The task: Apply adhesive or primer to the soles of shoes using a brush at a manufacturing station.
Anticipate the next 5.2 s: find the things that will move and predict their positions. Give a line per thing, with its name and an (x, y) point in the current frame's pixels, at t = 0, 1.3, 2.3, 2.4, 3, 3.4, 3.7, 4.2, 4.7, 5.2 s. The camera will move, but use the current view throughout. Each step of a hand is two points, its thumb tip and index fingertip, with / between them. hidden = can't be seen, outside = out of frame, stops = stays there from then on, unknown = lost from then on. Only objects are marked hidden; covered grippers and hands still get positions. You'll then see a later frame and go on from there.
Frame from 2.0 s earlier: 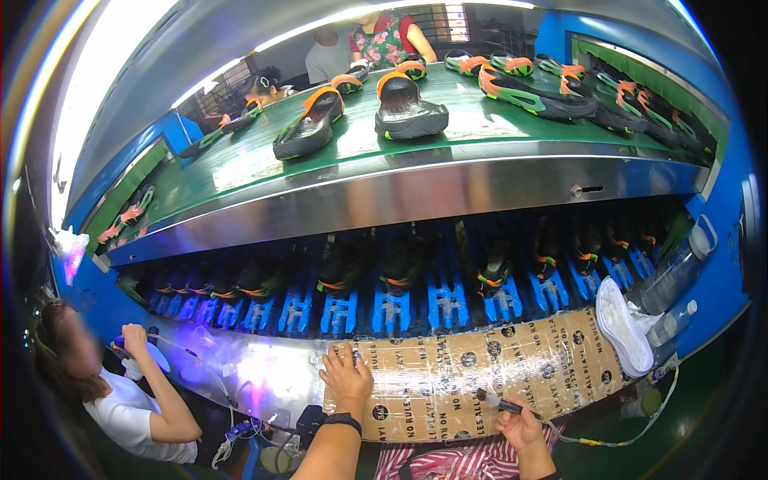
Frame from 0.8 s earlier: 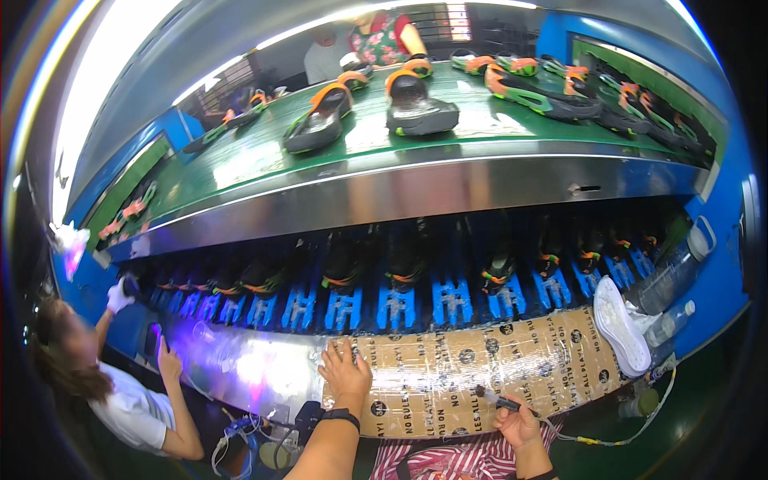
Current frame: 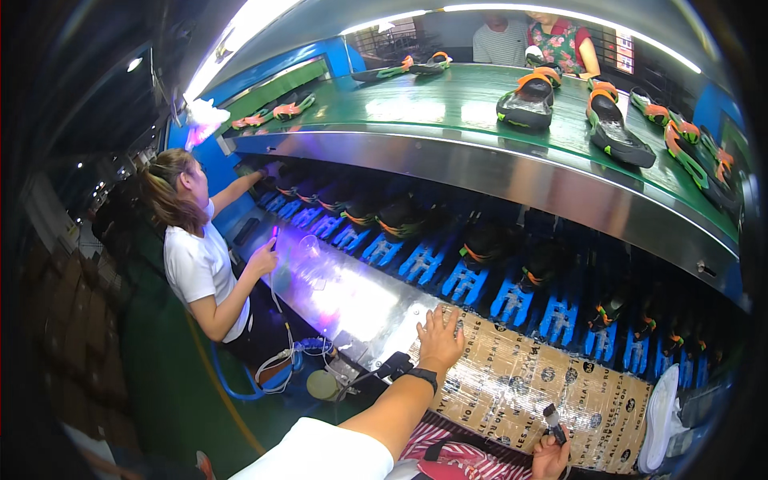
glue brush with feed tube: (554, 425) (558, 419) (554, 420) (553, 420) (547, 420) (544, 419) (541, 419) (539, 419) stops
right hand: (571, 442)/(557, 433) (574, 439)/(558, 431) (571, 439)/(558, 425) (571, 438)/(558, 425) (564, 439)/(551, 426) (560, 437)/(550, 423) (559, 437)/(550, 421) (557, 435)/(547, 420) (551, 435)/(545, 421) (547, 433)/(541, 420)

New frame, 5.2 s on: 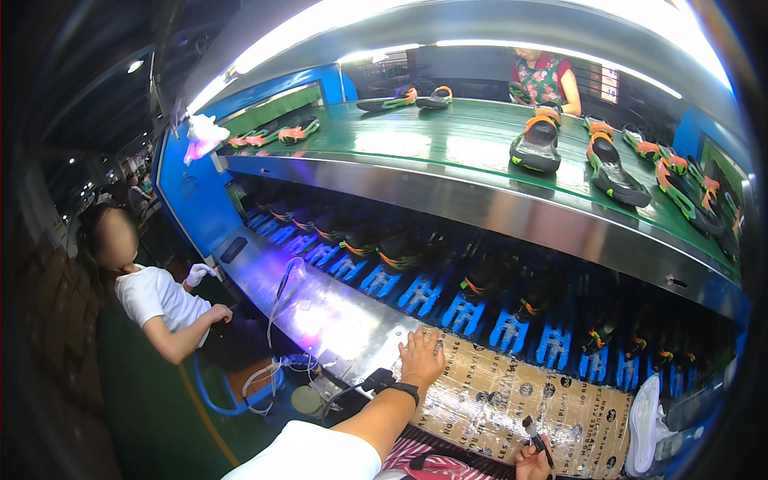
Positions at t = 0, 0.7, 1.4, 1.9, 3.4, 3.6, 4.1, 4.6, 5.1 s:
glue brush with feed tube: (534, 436) (530, 436) (527, 434) (525, 434) (525, 431) (525, 428) (526, 426) (523, 425) (517, 426)
right hand: (546, 450)/(540, 439) (540, 451)/(537, 436) (539, 451)/(534, 437) (537, 449)/(531, 440) (536, 448)/(527, 441) stops

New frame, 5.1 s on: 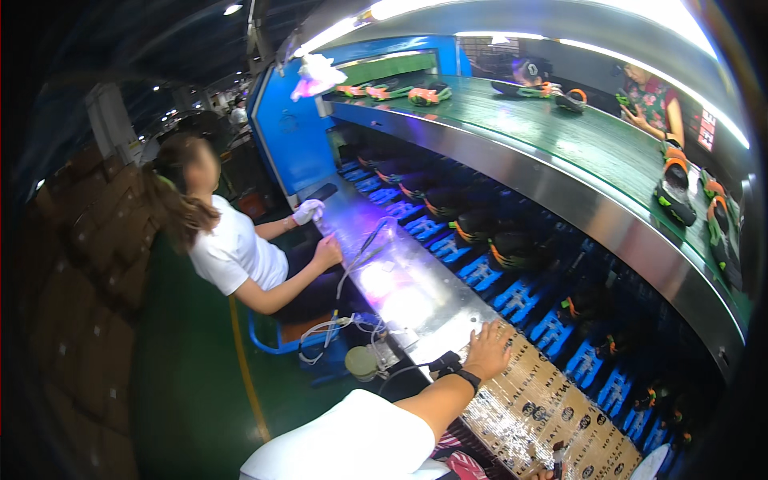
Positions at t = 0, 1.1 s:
glue brush with feed tube: (558, 460) outside
left hand: (511, 348)/(512, 327) (497, 291)/(496, 275)
right hand: outside/(557, 472) outside

